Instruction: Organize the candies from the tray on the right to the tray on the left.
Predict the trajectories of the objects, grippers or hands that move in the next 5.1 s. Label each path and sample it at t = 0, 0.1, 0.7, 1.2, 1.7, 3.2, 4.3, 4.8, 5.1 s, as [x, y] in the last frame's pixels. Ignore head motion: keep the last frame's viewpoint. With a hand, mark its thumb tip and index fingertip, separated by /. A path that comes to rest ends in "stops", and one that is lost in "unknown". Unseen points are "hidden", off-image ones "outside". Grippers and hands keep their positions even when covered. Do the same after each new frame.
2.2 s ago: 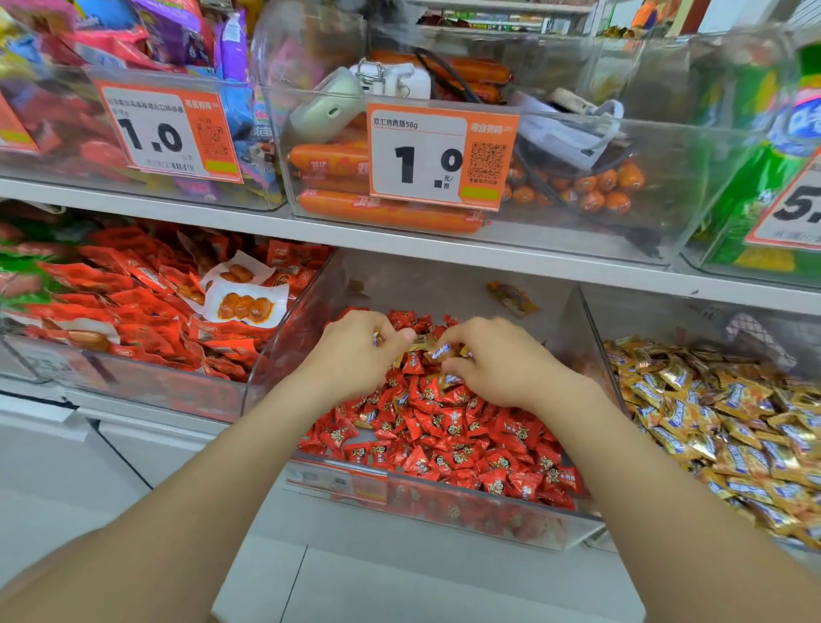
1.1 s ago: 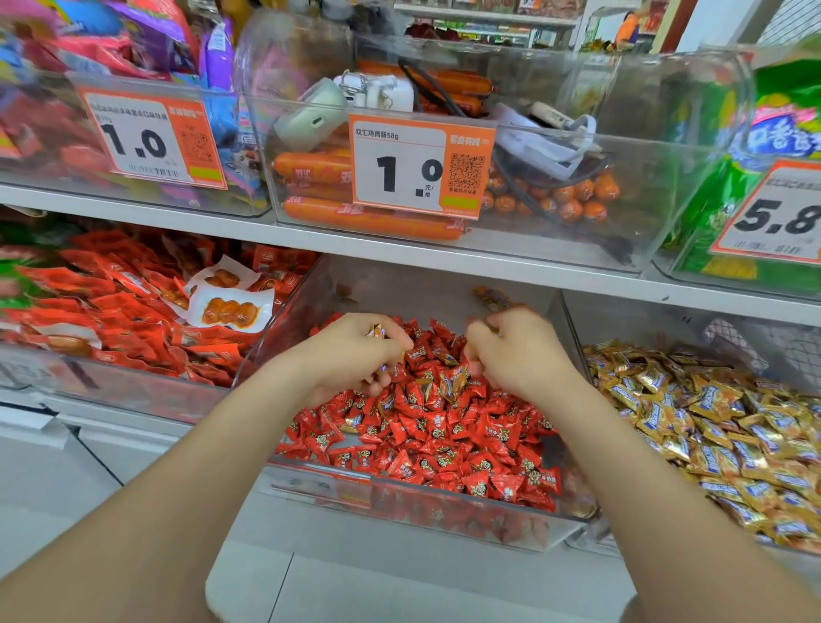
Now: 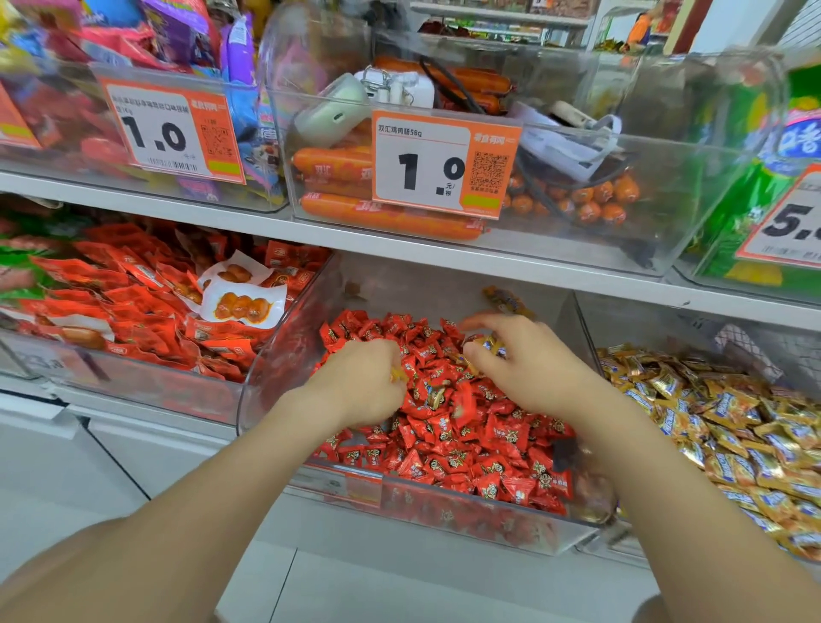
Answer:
bunch of gold-wrapped candies: [396, 374] [388, 367] [425, 386] [431, 370] [621, 402] hidden hidden hidden hidden
bunch of gold-wrapped candies: [489, 347] [491, 347] [498, 337] [505, 327] hidden hidden hidden hidden hidden
left hand: [394, 380]/[390, 378] [400, 368]/[384, 372] [423, 388]/[436, 378] [449, 378]/[428, 370] [685, 411]/[658, 393] [367, 449]/[350, 398] [364, 423]/[384, 399] [377, 423]/[360, 417] [382, 406]/[368, 414]
right hand: [467, 342]/[458, 336] [470, 340]/[463, 344] [464, 355]/[469, 341] [483, 317]/[506, 358] [681, 390]/[688, 387] [388, 445]/[408, 371] [420, 406]/[398, 405] [396, 452]/[389, 444] [450, 382]/[478, 397]

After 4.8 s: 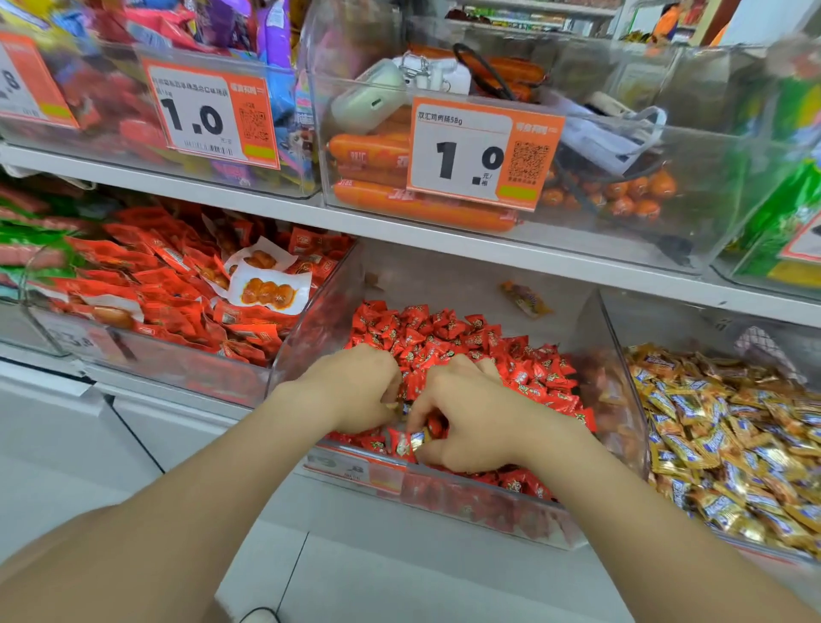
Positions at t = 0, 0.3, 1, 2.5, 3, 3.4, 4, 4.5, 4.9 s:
bunch of gold-wrapped candies: hidden hidden hidden [437, 400] [447, 378] [455, 361] [466, 350] [461, 364] [457, 374]
left hand: [396, 412]/[380, 406] [402, 396]/[388, 403] [402, 415]/[390, 402] [371, 391]/[380, 413] [359, 370]/[370, 366] [372, 398]/[365, 378] [357, 370]/[364, 363] [344, 399]/[350, 372] [367, 407]/[359, 389]
right hand: [416, 442]/[409, 433] [473, 374]/[498, 391] [474, 372]/[464, 395] [460, 392]/[452, 380] [440, 400]/[450, 386] [461, 343]/[477, 369] [457, 357]/[463, 375] [448, 417]/[455, 407] [437, 390]/[455, 384]

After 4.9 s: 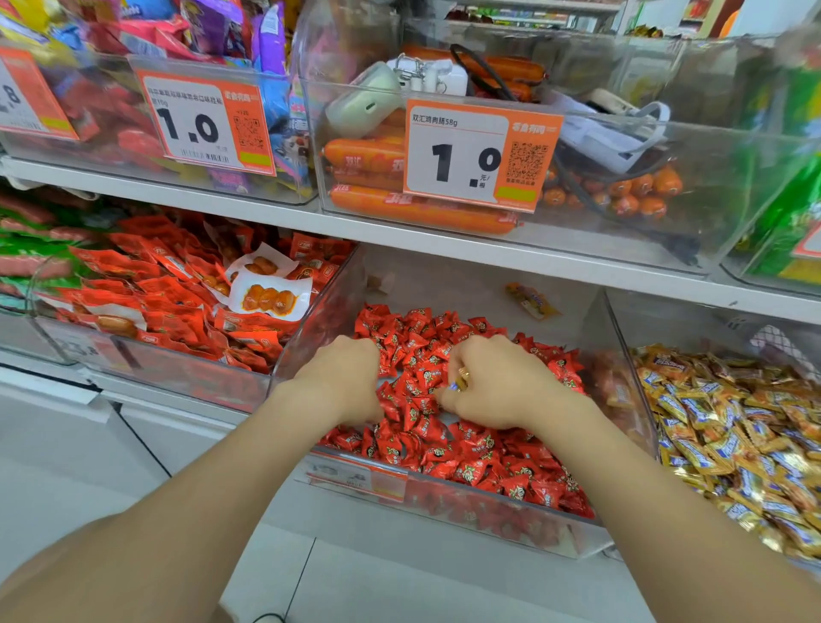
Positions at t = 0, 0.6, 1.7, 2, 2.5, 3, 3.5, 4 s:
bunch of gold-wrapped candies: [460, 379] [675, 361] hidden hidden hidden hidden hidden hidden
handful of red-wrapped candies: hidden hidden hidden hidden [428, 367] [421, 350] [423, 330] [443, 387]
gold-wrapped candy: hidden hidden hidden hidden hidden hidden [420, 361] [384, 397]
left hand: [369, 412]/[361, 395] [522, 382]/[502, 413] [417, 367]/[395, 342] [393, 369]/[391, 336] [360, 391]/[374, 406] [387, 382]/[370, 342] [407, 382]/[407, 323] [388, 418]/[436, 347]
right hand: [440, 395]/[458, 389] [659, 344]/[640, 336] [533, 383]/[503, 376] [444, 374]/[428, 348] [479, 378]/[479, 392] [409, 388]/[425, 343] [432, 389]/[423, 317] [539, 450]/[476, 429]

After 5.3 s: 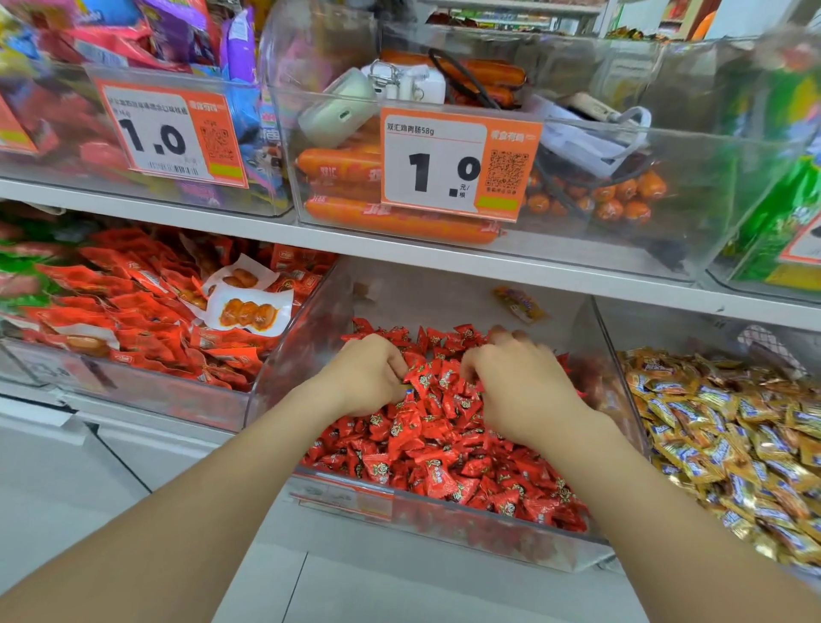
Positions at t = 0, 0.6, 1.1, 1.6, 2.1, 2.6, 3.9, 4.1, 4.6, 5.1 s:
left hand: [397, 393]/[398, 384] [356, 354]/[371, 360] [463, 373]/[462, 359] [600, 459]/[602, 415] [498, 442]/[481, 401] [392, 349]/[380, 345] [366, 426]/[405, 405] [358, 369]/[387, 387] [430, 362]/[431, 355] [443, 352]/[439, 341]
right hand: [481, 398]/[461, 380] [434, 453]/[428, 459] [469, 361]/[447, 368] [739, 402]/[718, 388] [552, 421]/[522, 413] [493, 371]/[487, 350] [496, 393]/[468, 368] [501, 383]/[477, 362] [547, 367]/[504, 359] [496, 332]/[474, 328]

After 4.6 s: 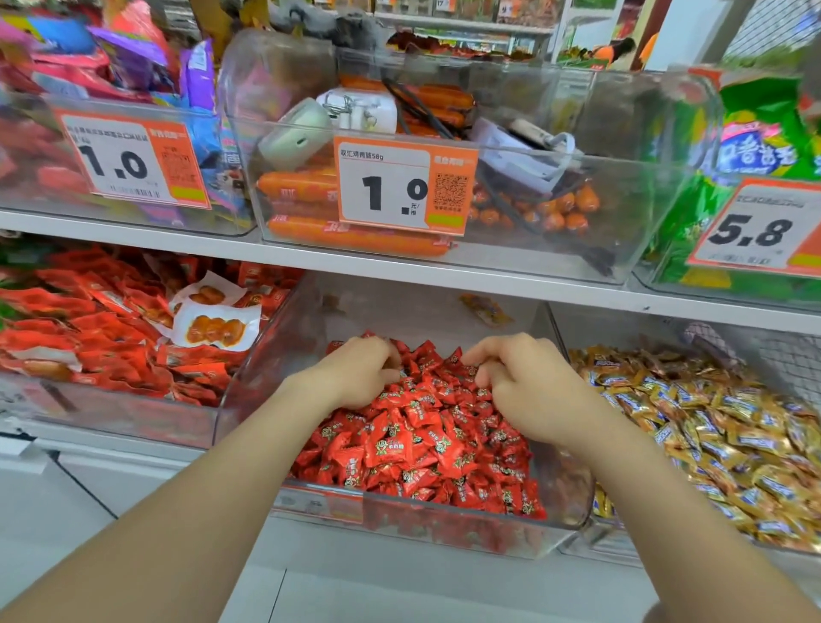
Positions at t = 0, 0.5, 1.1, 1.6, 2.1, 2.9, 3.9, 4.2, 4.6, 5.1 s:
left hand: [398, 369]/[399, 362] [409, 358]/[405, 348] [359, 435]/[342, 435] [355, 443]/[338, 401] [552, 499]/[543, 436] [486, 416]/[471, 366] [380, 495]/[388, 400] [357, 497]/[377, 388] [389, 466]/[383, 418] [348, 442]/[351, 407]
right hand: [505, 367]/[466, 362] [457, 337]/[438, 334] [361, 412]/[356, 420] [471, 350]/[450, 348] [641, 383]/[616, 357] [550, 364]/[520, 362] [392, 501]/[370, 444] [456, 418]/[434, 393] [443, 416]/[414, 426] [435, 452]/[433, 405]

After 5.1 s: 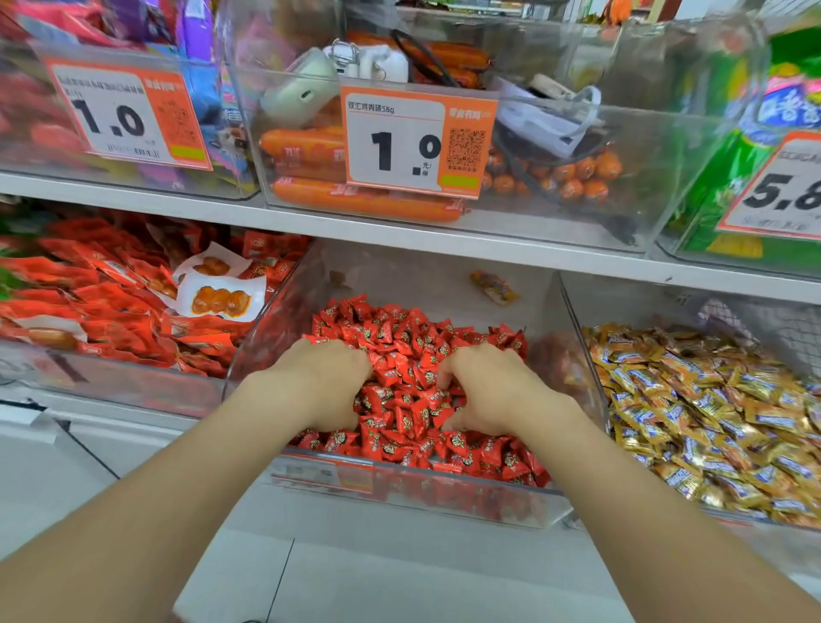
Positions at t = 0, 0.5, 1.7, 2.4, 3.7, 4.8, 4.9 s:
left hand: [355, 416]/[358, 381] [379, 393]/[377, 375] [356, 379]/[369, 385] [386, 399]/[375, 388] [444, 373]/[470, 354] [391, 355]/[383, 303] [376, 349]/[381, 308]
right hand: [442, 427]/[440, 380] [452, 402]/[432, 385] [467, 407]/[467, 403] [405, 385]/[399, 372] [651, 377]/[615, 361] [425, 387]/[427, 352] [437, 383]/[432, 351]

